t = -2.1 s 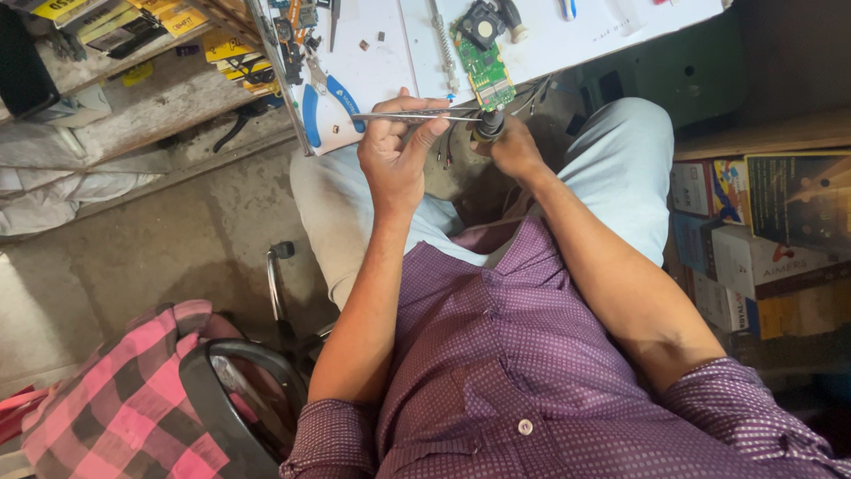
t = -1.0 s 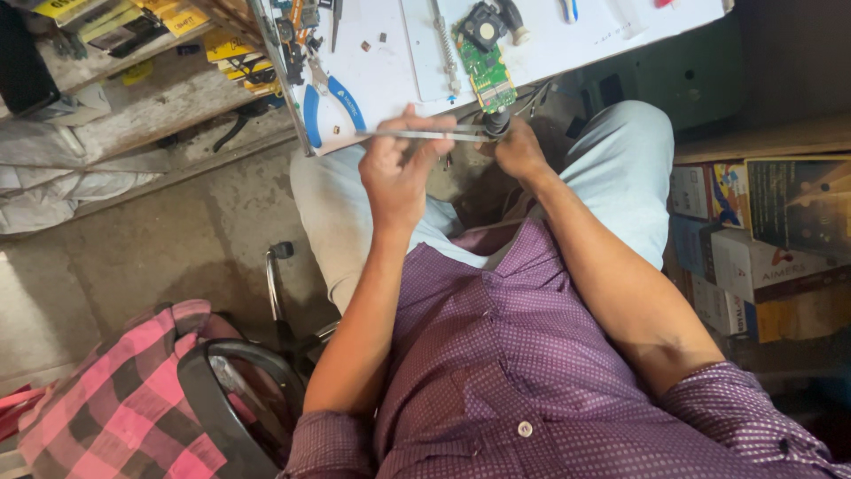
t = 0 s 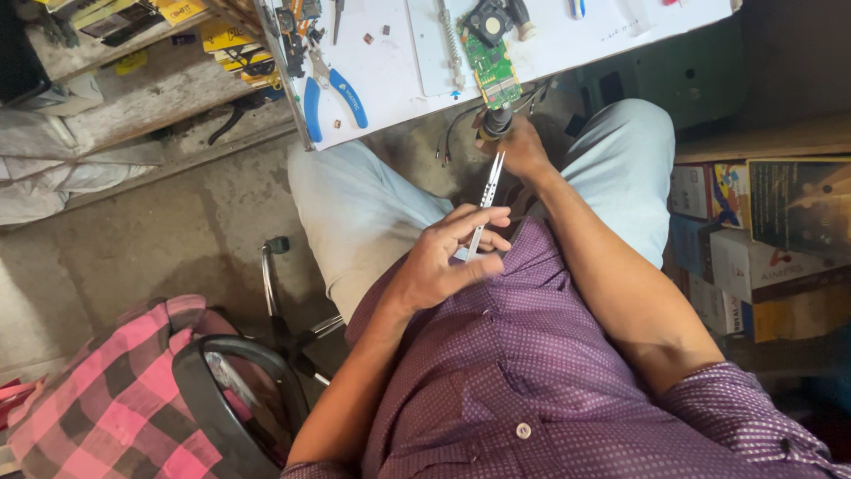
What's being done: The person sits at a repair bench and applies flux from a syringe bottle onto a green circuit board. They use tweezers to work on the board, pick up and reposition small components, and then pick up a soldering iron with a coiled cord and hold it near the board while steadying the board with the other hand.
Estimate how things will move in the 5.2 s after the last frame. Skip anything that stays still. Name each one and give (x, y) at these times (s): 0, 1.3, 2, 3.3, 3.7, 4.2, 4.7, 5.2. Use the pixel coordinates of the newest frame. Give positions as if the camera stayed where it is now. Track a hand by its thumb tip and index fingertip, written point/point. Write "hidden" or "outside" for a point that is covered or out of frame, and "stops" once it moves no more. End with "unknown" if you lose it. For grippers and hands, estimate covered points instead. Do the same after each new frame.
silver metal tweezers: (487, 202) (503, 176) (501, 190) (509, 172) stops
left hand: (499, 267)/(503, 212) (501, 187)/(507, 182) (501, 179)/(508, 176) (510, 159)/(515, 168) stops

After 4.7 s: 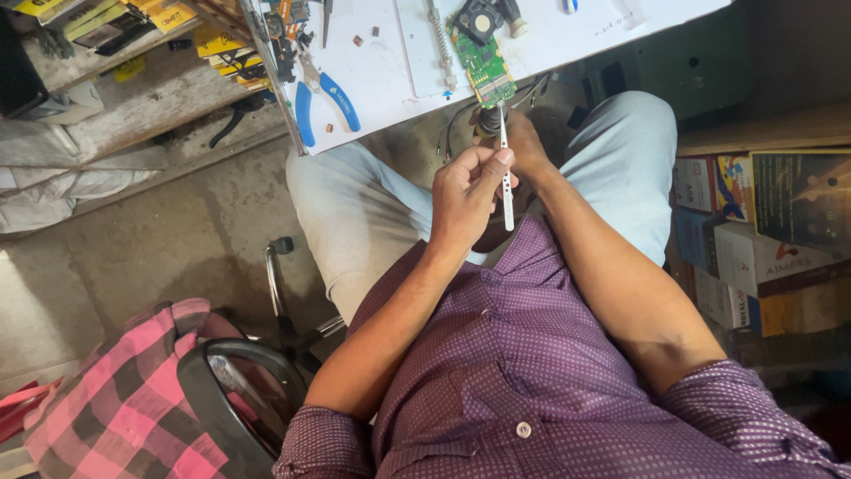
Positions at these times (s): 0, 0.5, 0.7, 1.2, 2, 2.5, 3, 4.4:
silver metal tweezers: (505, 166) (506, 167) (506, 167) (506, 167) (499, 171) (494, 173) (485, 175) (383, 39)
yellow and black hot air gun: (491, 120) (492, 119) (492, 119) (492, 119) (494, 118) (498, 118) (496, 118) (545, 102)
left hand: (506, 155)/(509, 166) (506, 155)/(509, 166) (507, 156)/(510, 167) (507, 156)/(508, 164) (502, 159)/(504, 169) (494, 161)/(497, 174) (485, 161)/(488, 172) (387, 64)/(370, 63)
right hand: (480, 140)/(475, 122) (481, 139)/(479, 119) (481, 138)/(479, 118) (474, 137)/(474, 115) (474, 135)/(476, 112) (479, 134)/(478, 117) (479, 131)/(480, 118) (501, 113)/(514, 94)

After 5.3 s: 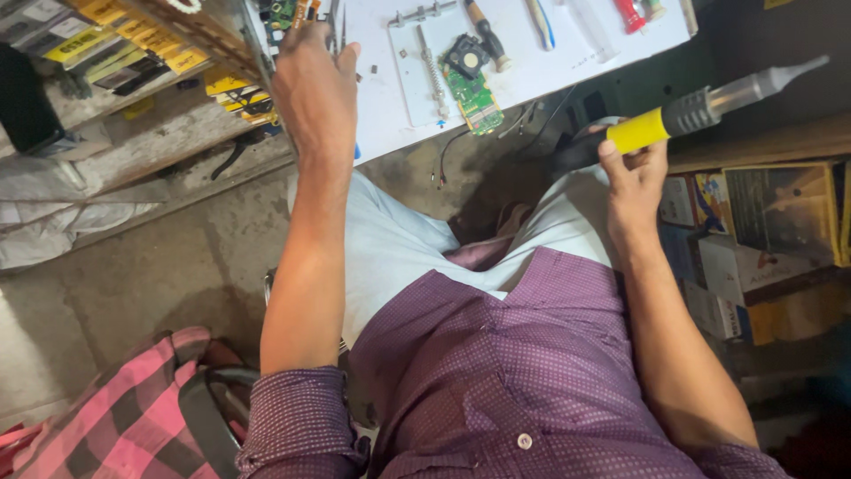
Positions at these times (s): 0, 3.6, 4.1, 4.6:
left hand: (354, 49)/(324, 33) (370, 233)/(366, 222) (366, 234)/(361, 223) (362, 228)/(357, 218)

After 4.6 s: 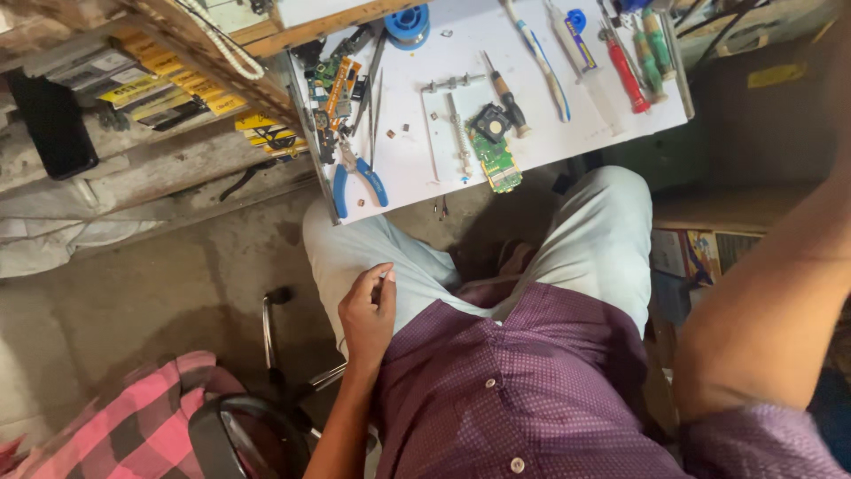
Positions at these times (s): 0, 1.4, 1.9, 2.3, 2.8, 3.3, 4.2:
white and blue toothbrush: (539, 56) (559, 49) (600, 139) (591, 165) (591, 153) (586, 129) outside
left hand: (392, 275)/(388, 265) (380, 256)/(376, 249) (385, 258)/(380, 250) (389, 257)/(384, 254) (409, 258)/(402, 260) (416, 258)/(410, 255) (414, 254)/(408, 251)

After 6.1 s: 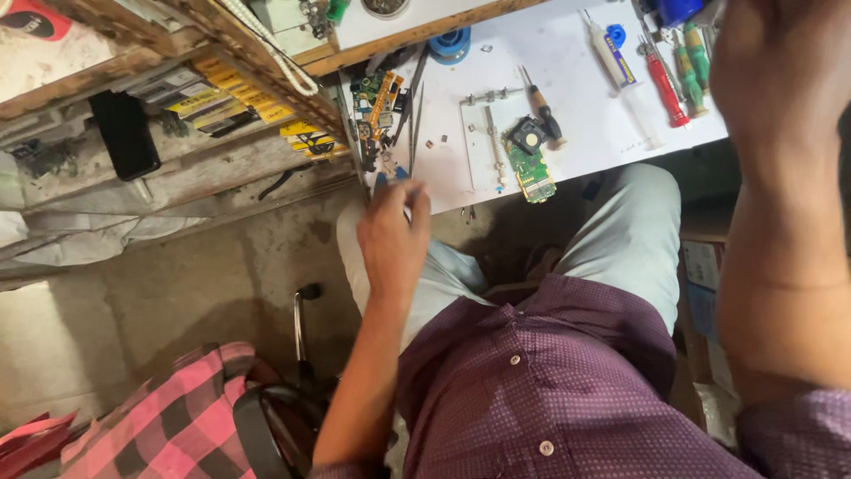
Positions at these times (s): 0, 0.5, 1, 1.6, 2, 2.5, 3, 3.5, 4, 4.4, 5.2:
silver metal tweezers: (416, 125) (413, 112) (475, 131) (473, 108) (472, 95) (496, 147) (506, 162) stops
white and blue toothbrush: hidden (706, 186) (684, 189) (681, 194) (669, 197) (661, 186) (646, 188) (635, 161) (621, 153) stops
green circuit board: (531, 170) (531, 170) (531, 170) (533, 171) (532, 156) stops
metal circuit board holder with spring: (493, 141) (493, 141) (493, 141) (495, 143) (494, 129) stops
small black square fan: (528, 136) (528, 136) (528, 136) (531, 137) (527, 122) stops
left hand: (425, 190)/(418, 186) (415, 134)/(404, 143) (468, 145)/(460, 144) (461, 121)/(460, 112) (455, 111)/(456, 100) (477, 166)/(478, 152) (495, 174)/(499, 160) (492, 183)/(496, 172) stops
right hand: (754, 1)/outside (667, 153)/(656, 115) (647, 164)/(637, 128) (646, 171)/(635, 133) (635, 176)/(622, 137) (631, 169)/(628, 143) (617, 179)/(615, 150) (605, 174)/(590, 158) (600, 175)/(575, 164) (603, 168)/(577, 163) (605, 169)/(578, 162)

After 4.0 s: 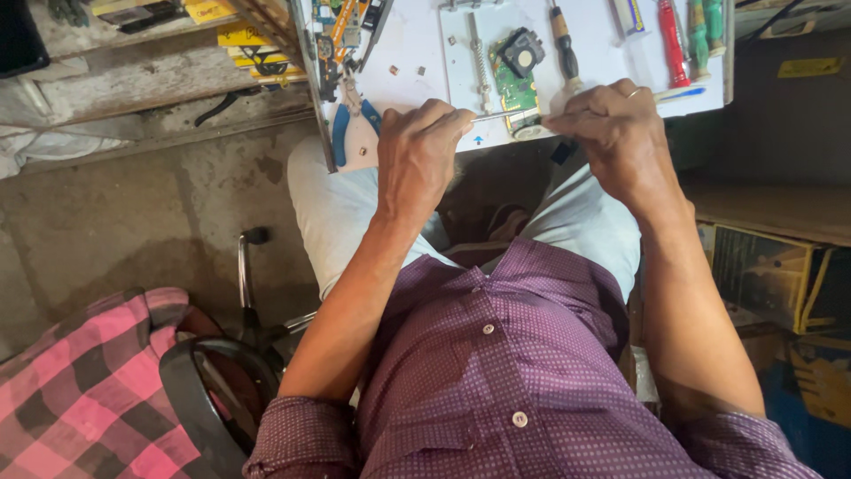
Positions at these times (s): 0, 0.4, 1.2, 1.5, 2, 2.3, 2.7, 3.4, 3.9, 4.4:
white and blue toothbrush: (609, 112) (610, 110) (610, 113) (605, 114) (617, 126) (604, 159) (579, 173) (590, 163) (586, 168) (579, 167)
right hand: (583, 135)/(559, 119) (587, 127)/(561, 118) (589, 128)/(562, 116) (583, 137)/(555, 121) (603, 126)/(594, 103) (579, 154)/(577, 127) (565, 164)/(554, 142) (568, 164)/(557, 148) (570, 156)/(563, 134) (561, 163)/(554, 145)

